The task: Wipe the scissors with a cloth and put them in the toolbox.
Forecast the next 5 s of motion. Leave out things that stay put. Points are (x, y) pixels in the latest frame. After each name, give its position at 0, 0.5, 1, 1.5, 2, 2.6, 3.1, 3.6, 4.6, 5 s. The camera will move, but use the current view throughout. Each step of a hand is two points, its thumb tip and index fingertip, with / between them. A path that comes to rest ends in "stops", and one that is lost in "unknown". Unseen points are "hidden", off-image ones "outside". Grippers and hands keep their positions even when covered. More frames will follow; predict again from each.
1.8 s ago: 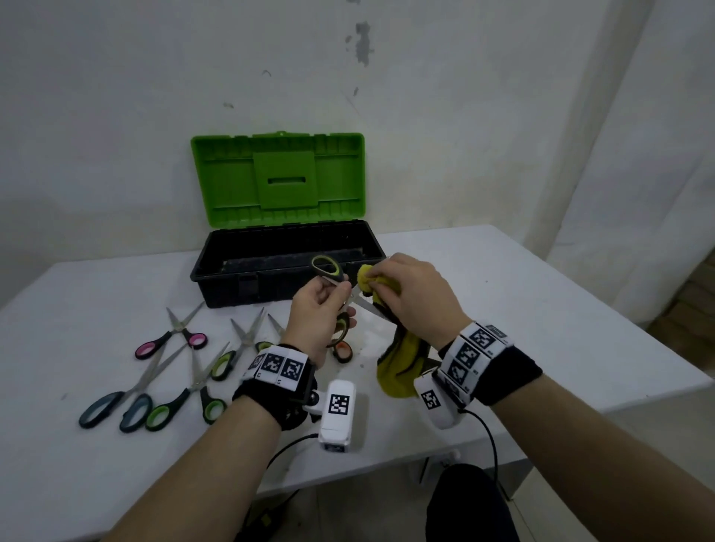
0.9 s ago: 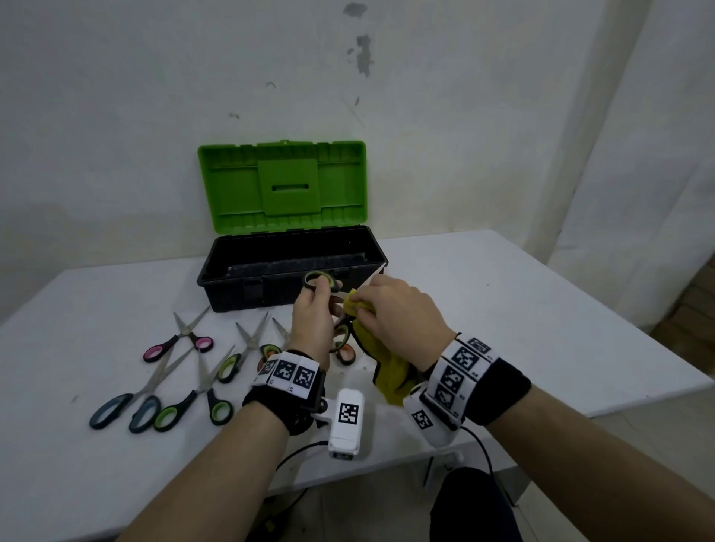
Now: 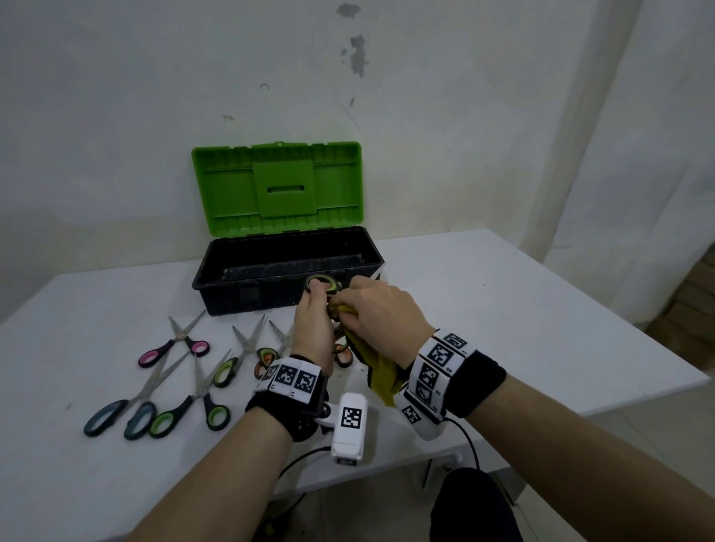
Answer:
green and black scissors: (332, 295) (329, 295) (329, 295) (341, 304) (341, 302) (350, 313) (346, 308) (348, 305) (358, 310) (350, 305)
yellow cloth: (378, 360) (377, 359) (374, 361) (383, 354) (386, 372) (393, 356) (386, 360) (388, 357) (400, 350) (395, 363)
left hand: (315, 278)/(338, 281) (309, 279)/(335, 283) (311, 276)/(338, 283) (309, 278)/(332, 285) (319, 279)/(340, 286) (322, 280)/(342, 292) (315, 280)/(336, 289) (322, 281)/(342, 289) (327, 283)/(349, 293) (319, 280)/(346, 288)
right hand: (336, 309)/(332, 307) (337, 303)/(329, 307) (333, 306)/(325, 308) (356, 296)/(349, 293) (346, 331)/(333, 331) (368, 287)/(364, 286) (363, 304)/(360, 304) (361, 292)/(353, 291) (384, 281)/(378, 281) (369, 309)/(358, 304)

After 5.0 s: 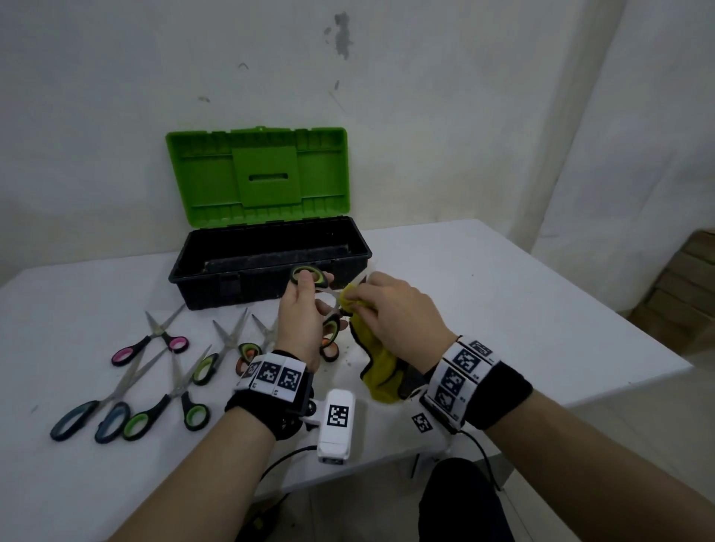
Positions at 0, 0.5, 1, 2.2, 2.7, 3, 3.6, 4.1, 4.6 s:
green and black scissors: (335, 297) (323, 284) (323, 277) (320, 259) (323, 236) (318, 212) hidden hidden hidden
yellow cloth: (381, 358) (402, 334) (386, 360) stops
left hand: (302, 272)/(330, 279) (283, 264)/(307, 270) (282, 260)/(310, 265) (309, 283)/(312, 283) (313, 263)/(314, 261) (232, 225)/(226, 220) (180, 267)/(187, 259) (179, 266)/(187, 263) (263, 278)/(268, 279)
right hand: (354, 301)/(343, 296) (403, 271)/(401, 270) (378, 296)/(383, 282) (333, 268)/(336, 272) (315, 256)/(331, 269) (311, 226)/(330, 243) (275, 254)/(288, 250) (273, 256)/(282, 257) (321, 268)/(328, 278)

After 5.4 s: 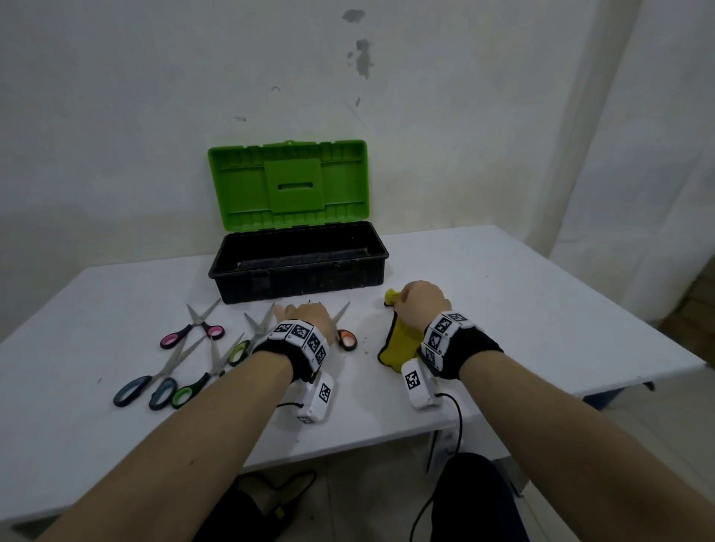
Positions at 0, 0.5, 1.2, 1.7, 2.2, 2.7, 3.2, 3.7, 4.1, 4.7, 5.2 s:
yellow cloth: (400, 341) (398, 335) (396, 329) (394, 319) (396, 331) (395, 340) (394, 336) (397, 333) (398, 339) (403, 328) (407, 319)
orange and black scissors: (334, 324) (333, 310) (341, 289) (343, 291) (341, 295) (355, 305) (355, 296) (356, 293) (360, 298) (355, 301) (356, 295)
left hand: (318, 326)/(316, 328) (324, 315)/(321, 321) (346, 293)/(338, 301) (352, 299)/(339, 305) (348, 302)/(337, 307) (367, 312)/(347, 313) (366, 304)/(345, 307) (368, 302)/(345, 306) (371, 306)/(346, 307) (365, 310)/(343, 310) (366, 301)/(345, 305)
right hand: (401, 300)/(404, 304) (399, 300)/(401, 295) (383, 289)/(384, 283) (394, 256)/(390, 259) (394, 283)/(382, 284) (363, 304)/(365, 276) (359, 295)/(359, 287) (374, 281)/(367, 280) (367, 289)/(363, 287) (386, 272)/(382, 277) (395, 263)/(387, 259)

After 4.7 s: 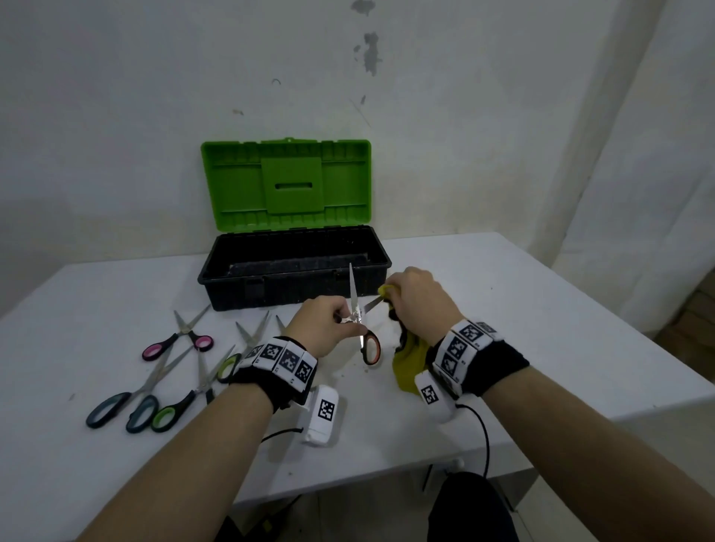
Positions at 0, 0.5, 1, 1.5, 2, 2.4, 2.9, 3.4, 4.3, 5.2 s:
yellow cloth: (409, 350) (414, 341) (417, 342) (411, 330) (420, 340) (406, 349) (398, 353) (397, 353) (406, 348) (403, 350)
orange and black scissors: (356, 315) (358, 309) (351, 314) (350, 297) (343, 294) (345, 297) (343, 295) (344, 294) (350, 300) (351, 299)
left hand: (367, 326)/(344, 325) (368, 317)/(346, 320) (364, 322)/(342, 327) (338, 308)/(343, 302) (333, 281)/(336, 285) (338, 279)/(348, 281) (342, 282)/(347, 292) (343, 277)/(346, 289) (349, 282)/(349, 291) (350, 278)/(352, 285)
right hand: (391, 285)/(386, 290) (401, 276)/(392, 271) (406, 278)/(401, 279) (412, 263)/(398, 267) (388, 270)/(388, 273) (360, 290)/(354, 282) (358, 297)/(353, 293) (359, 298)/(352, 296) (376, 296)/(364, 288) (370, 287)/(360, 285)

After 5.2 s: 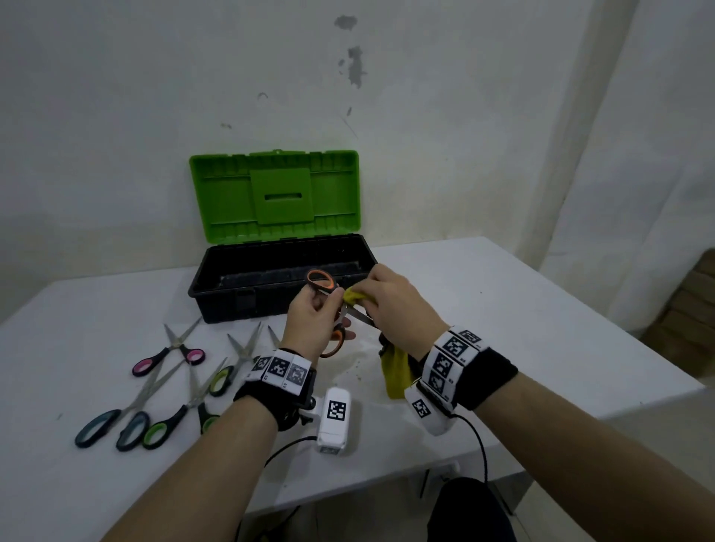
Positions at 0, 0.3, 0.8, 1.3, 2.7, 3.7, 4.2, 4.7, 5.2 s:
yellow cloth: (394, 356) (400, 347) (379, 372) (385, 366) (382, 379) (385, 373) (393, 371) (397, 375) (404, 344)
orange and black scissors: (342, 307) (342, 310) (333, 314) (331, 312) (331, 309) (335, 310) (332, 309) (327, 306) (327, 304)
left hand: (340, 287)/(342, 294) (320, 285)/(332, 295) (321, 286)/(336, 289) (311, 289)/(324, 293) (315, 282)/(333, 286) (307, 283)/(325, 290) (303, 284)/(320, 291) (297, 281)/(314, 288) (313, 279)/(323, 286)
right hand: (359, 295)/(350, 293) (372, 280)/(366, 278) (346, 310)/(335, 312) (349, 305)/(339, 309) (348, 324)/(333, 322) (349, 312)/(339, 305) (352, 311)/(340, 310) (369, 317)/(361, 315) (388, 276)/(380, 273)

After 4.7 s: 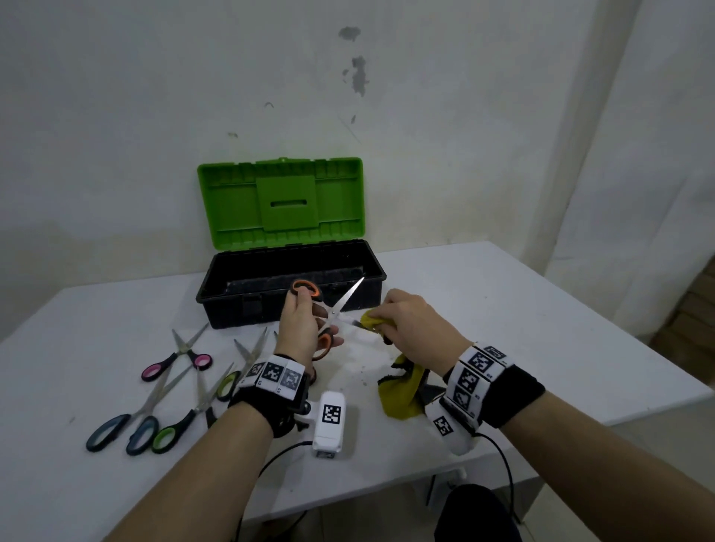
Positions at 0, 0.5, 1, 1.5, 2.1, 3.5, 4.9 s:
yellow cloth: (402, 380) (409, 348) (411, 357) (401, 380) (415, 360) (410, 374) (406, 371)
orange and black scissors: (333, 312) (333, 309) (345, 321) (353, 317) (353, 318) (357, 317) (360, 311)
left hand: (303, 287)/(320, 294) (319, 285)/(329, 292) (345, 326)/(344, 320) (359, 323)/(349, 323) (356, 323)/(347, 325) (357, 320)/(350, 321) (355, 305)/(348, 301)
right hand: (374, 322)/(366, 320) (392, 281)/(385, 279) (390, 294)/(384, 294) (368, 319)/(357, 317) (393, 285)/(384, 283) (376, 316)/(363, 309) (374, 302)/(366, 291)

